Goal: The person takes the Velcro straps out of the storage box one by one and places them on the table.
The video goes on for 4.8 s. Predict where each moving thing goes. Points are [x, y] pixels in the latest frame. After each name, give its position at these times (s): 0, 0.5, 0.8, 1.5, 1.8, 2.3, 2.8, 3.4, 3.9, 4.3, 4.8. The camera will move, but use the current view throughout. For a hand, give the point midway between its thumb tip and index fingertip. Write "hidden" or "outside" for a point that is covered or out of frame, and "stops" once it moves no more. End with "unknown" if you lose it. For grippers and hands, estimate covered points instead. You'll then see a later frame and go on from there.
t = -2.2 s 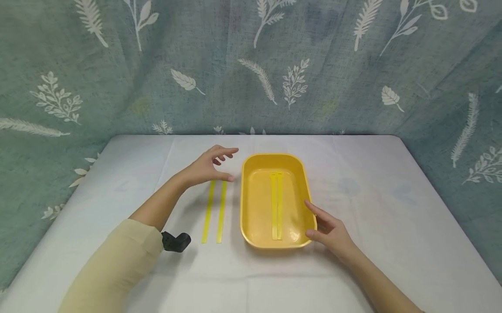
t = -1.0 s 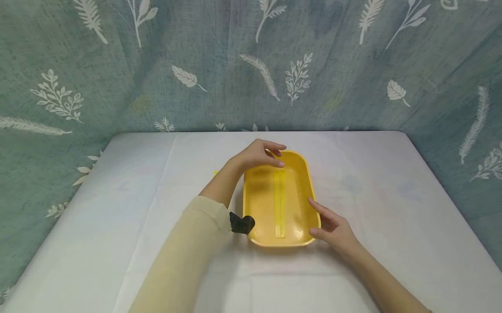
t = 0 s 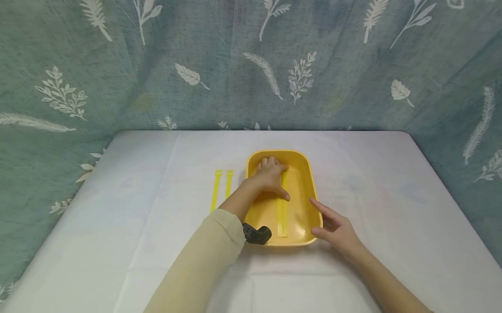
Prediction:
yellow Velcro strap: [285, 203] [287, 201] [286, 199] [294, 189] [287, 189] [290, 179] [285, 173] [264, 175] [239, 174] [218, 176] [200, 191]
left hand: [280, 182] [282, 183] [282, 180] [287, 165] [287, 161] [288, 158] [282, 151] [262, 154] [236, 151] [215, 152] [197, 171]

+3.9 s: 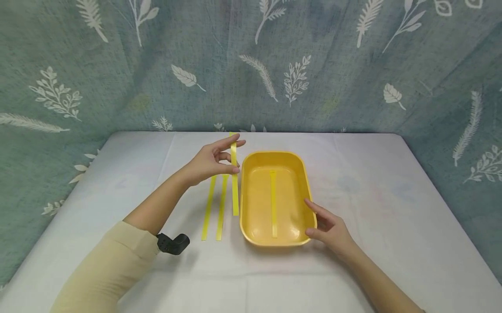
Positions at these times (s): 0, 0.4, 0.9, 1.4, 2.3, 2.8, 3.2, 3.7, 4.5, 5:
yellow Velcro strap: [235, 175] [216, 176] [195, 191] [192, 210] [197, 202] [198, 202] [202, 197] stops
left hand: [232, 152] [210, 153] [193, 172] [192, 189] [194, 190] [194, 191] [195, 184] [206, 169] [246, 151] [271, 162]

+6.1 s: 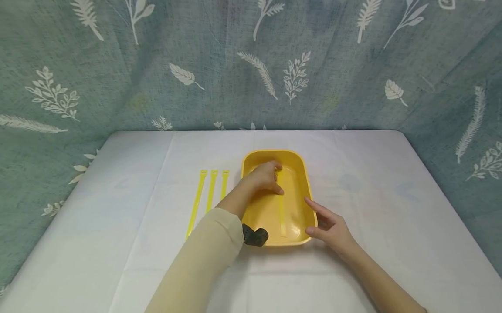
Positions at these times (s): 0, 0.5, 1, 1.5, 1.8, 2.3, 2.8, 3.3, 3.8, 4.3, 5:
yellow Velcro strap: [282, 203] [292, 201] [292, 196] [293, 186] [292, 182] [277, 176] [259, 171] [232, 175] [203, 186] [179, 203] [179, 203]
left hand: [273, 180] [281, 180] [287, 172] [289, 163] [287, 157] [273, 152] [254, 146] [227, 149] [199, 158] [179, 176] [180, 183]

